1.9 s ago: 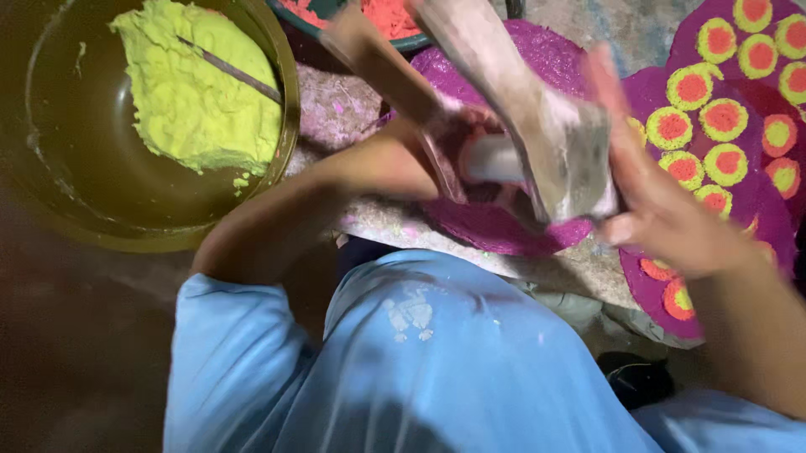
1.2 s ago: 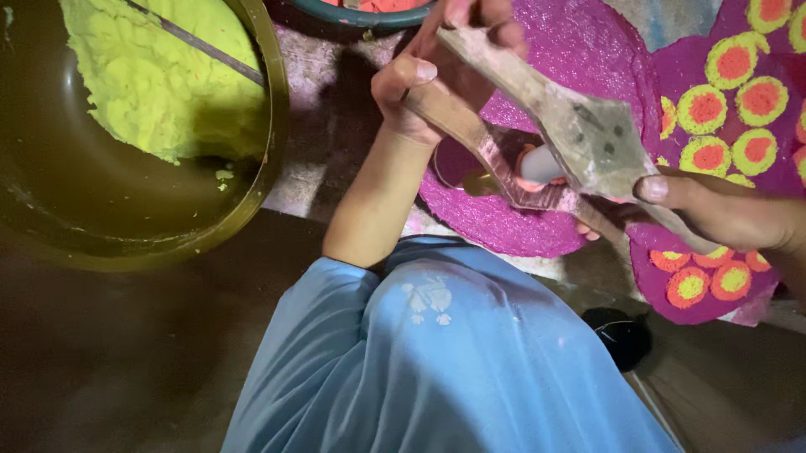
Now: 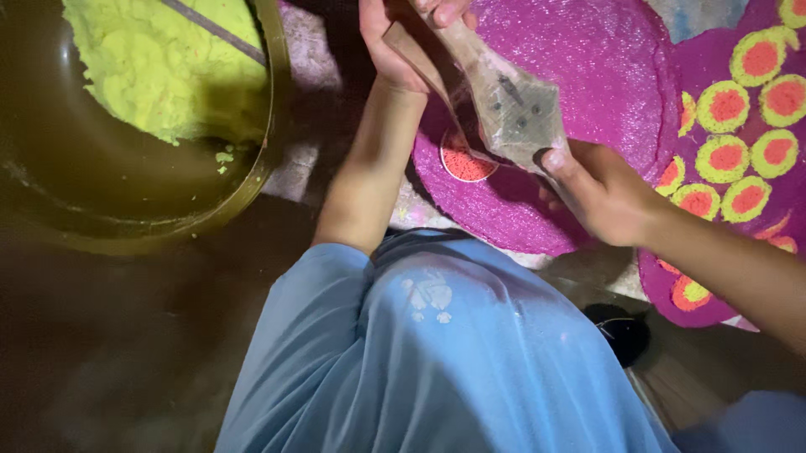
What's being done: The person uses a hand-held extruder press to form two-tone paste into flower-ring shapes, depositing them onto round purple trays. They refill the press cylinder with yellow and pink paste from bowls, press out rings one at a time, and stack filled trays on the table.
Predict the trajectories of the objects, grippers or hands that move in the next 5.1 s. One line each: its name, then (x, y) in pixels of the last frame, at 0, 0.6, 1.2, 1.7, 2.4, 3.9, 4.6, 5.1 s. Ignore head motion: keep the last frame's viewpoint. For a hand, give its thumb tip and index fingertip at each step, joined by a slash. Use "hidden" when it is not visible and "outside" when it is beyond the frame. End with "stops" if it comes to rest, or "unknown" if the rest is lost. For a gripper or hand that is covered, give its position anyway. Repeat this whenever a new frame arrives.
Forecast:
wooden extruder press with brass cylinder: (504, 113) (693, 172) (714, 207) (717, 219) (550, 159) (536, 87) (679, 180) (716, 209)
white ring mold: (469, 152) (471, 151) (490, 103) (489, 130) (479, 145) (479, 145) (481, 136) (503, 95)
round purple tray: (544, 123) (544, 123) (544, 123) (544, 123) (544, 123) (544, 123) (544, 123) (576, 159)
left hand: outside/(415, 9) (472, 184)/(483, 88) (473, 146)/(482, 45) (437, 159)/(464, 130) (412, 9)/(493, 14) outside (476, 173)/(491, 74) (454, 99)/(448, 25)
right hand: (552, 155)/(543, 183) (757, 256)/(652, 235) (768, 310)/(640, 248) (756, 315)/(641, 250) (607, 180)/(559, 217) (579, 127)/(585, 138) (695, 256)/(636, 210) (698, 286)/(651, 231)

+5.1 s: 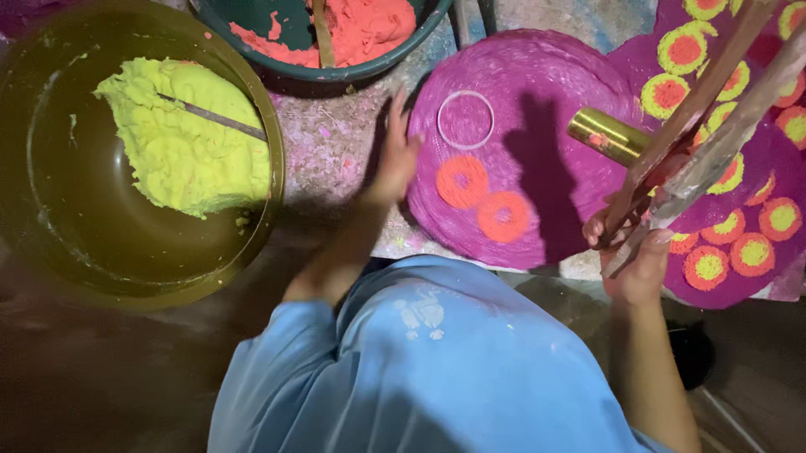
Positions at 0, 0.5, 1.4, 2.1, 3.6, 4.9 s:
wooden extruder press with brass cylinder: (667, 166) (624, 165) (481, 134) (500, 138) (370, 334) outside
white ring mold: (465, 120) (464, 153) (500, 87) stops
flat wooden spatula with pink paste: (322, 33) (322, 33) (322, 33) (322, 33) (322, 33) outside
left hand: (425, 131)/(406, 76) (441, 182)/(454, 155) (370, 57)/(406, 82) (398, 56)/(430, 82) (396, 314)/(388, 319) outside
right hand: (674, 236)/(623, 202) (634, 223)/(582, 207) (526, 145)/(541, 180) (540, 151)/(550, 170) (444, 340)/(456, 275) (344, 3)/outside

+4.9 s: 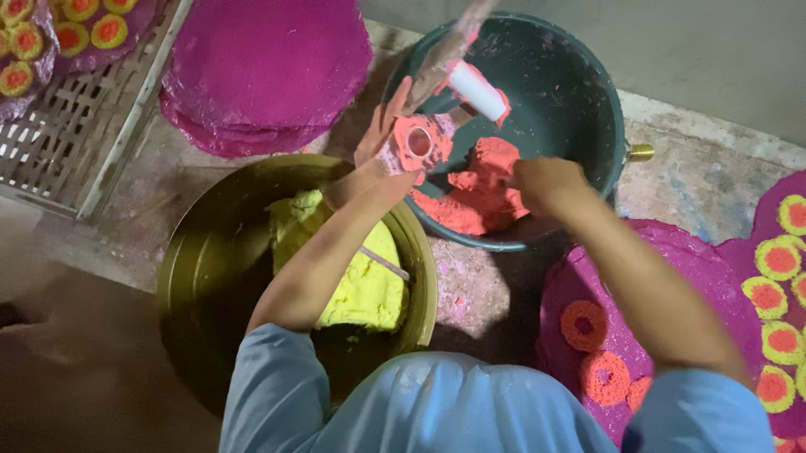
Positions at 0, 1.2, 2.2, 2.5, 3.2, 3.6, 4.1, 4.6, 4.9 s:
wooden extruder press with brass cylinder: (419, 136) (472, 132) (468, 146) (411, 105) (449, 123) (466, 152) (418, 121) (562, 382) (596, 415)
flat wooden spatula with pink paste: (506, 182) (509, 161) (453, 106) (481, 177) (482, 163) (486, 172) (473, 207) stops
left hand: (425, 145)/(422, 98) (473, 135)/(442, 72) (479, 154)/(465, 115) (438, 126)/(425, 97) (454, 134)/(446, 86) (456, 150)/(444, 88) (421, 161)/(424, 140) (556, 388)/(549, 346) (585, 418)/(613, 387)
right hand: (505, 189)/(519, 184) (524, 183)/(517, 170) (516, 199)/(504, 141) (540, 234)/(521, 192) (516, 200)/(504, 169) (532, 208)/(518, 183) (539, 201)/(543, 145) (690, 450)/(776, 441) outside

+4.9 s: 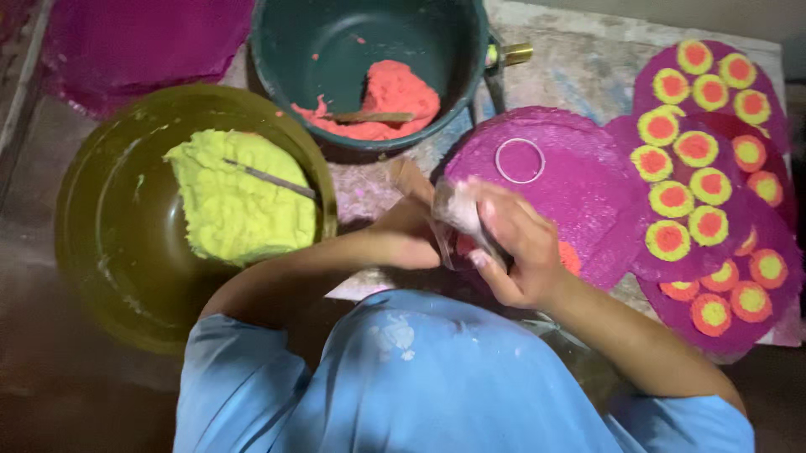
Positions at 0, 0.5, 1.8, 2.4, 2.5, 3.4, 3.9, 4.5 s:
wooden extruder press with brass cylinder: (456, 226) (650, 221) (631, 244) (556, 229) (517, 244) (499, 223) (475, 216) (516, 194)
round purple tray: (542, 204) (539, 211) (516, 203) (516, 220) stops
left hand: (466, 251)/(487, 220) (495, 158)/(495, 133) (457, 249)/(446, 213) (434, 217)/(406, 178) (423, 188)/(439, 151) (402, 160)/(424, 170) (381, 150)/(404, 162) (446, 196)/(453, 167)
right hand: (478, 257)/(493, 195) (628, 296)/(611, 257) (612, 312)/(595, 284) (588, 284)/(550, 260) (574, 282)/(528, 270) (536, 239)/(558, 283) (513, 234)/(530, 273) (555, 225)/(544, 241)

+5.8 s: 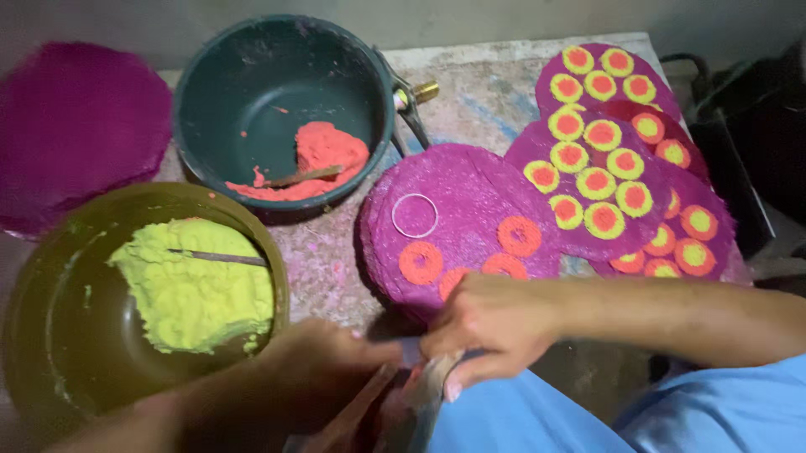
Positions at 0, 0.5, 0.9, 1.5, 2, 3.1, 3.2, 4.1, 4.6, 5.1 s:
wooden extruder press with brass cylinder: (403, 396) (149, 248) (210, 150) (205, 142) (190, 134) (228, 186) (245, 181) (200, 157) (215, 143) (153, 132)
flat wooden spatula with pink paste: (302, 176) (302, 176) (302, 173) (324, 150) (338, 179) (282, 176) (278, 180) (285, 124) (303, 130) (322, 154)
left hand: (398, 393)/(403, 385) (154, 268)/(194, 262) (240, 168)/(242, 160) (231, 140)/(225, 142) (213, 130)/(208, 128) (248, 191)/(241, 168) (260, 192)/(252, 160) (229, 159)/(207, 143) (226, 152)/(198, 120) (194, 144)/(193, 132)
right hand: (453, 397)/(458, 352) (375, 207)/(371, 187) (306, 147)/(298, 122) (327, 149)/(331, 149) (326, 182)/(323, 177) (300, 169)/(290, 160) (279, 179)/(273, 170) (285, 141)/(281, 122) (306, 159)/(296, 147) (313, 152)/(301, 133)

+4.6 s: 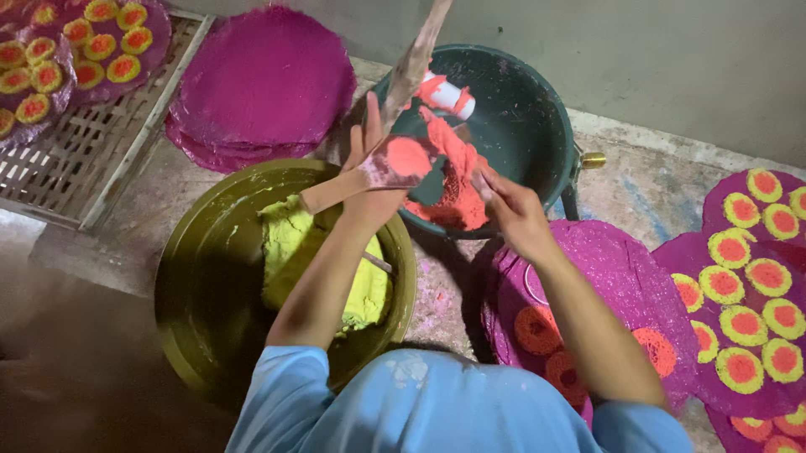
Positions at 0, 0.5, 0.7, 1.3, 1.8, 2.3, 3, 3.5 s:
wooden extruder press with brass cylinder: (403, 157) (356, 128) (469, 217) (511, 424) (672, 366) (749, 403) (639, 368) (615, 388)
white ring mold: (544, 282) (544, 282) (544, 282) (544, 282) (544, 282) (544, 282) (538, 352) (563, 356)
flat wooden spatula with pink paste: (469, 164) (475, 192) (453, 209) stops
left hand: (409, 169)/(400, 131) (386, 152)/(387, 139) (447, 258)/(470, 247) (503, 416)/(516, 378) (599, 325)/(609, 287) (515, 314)/(497, 284) (535, 362)/(532, 312) (528, 319)/(565, 291)
right hand: (476, 202)/(469, 184) (485, 197)/(478, 172) (547, 218)/(543, 136) outside outside/(655, 397) outside/(695, 413) outside/(624, 409) (707, 437)/(634, 420)

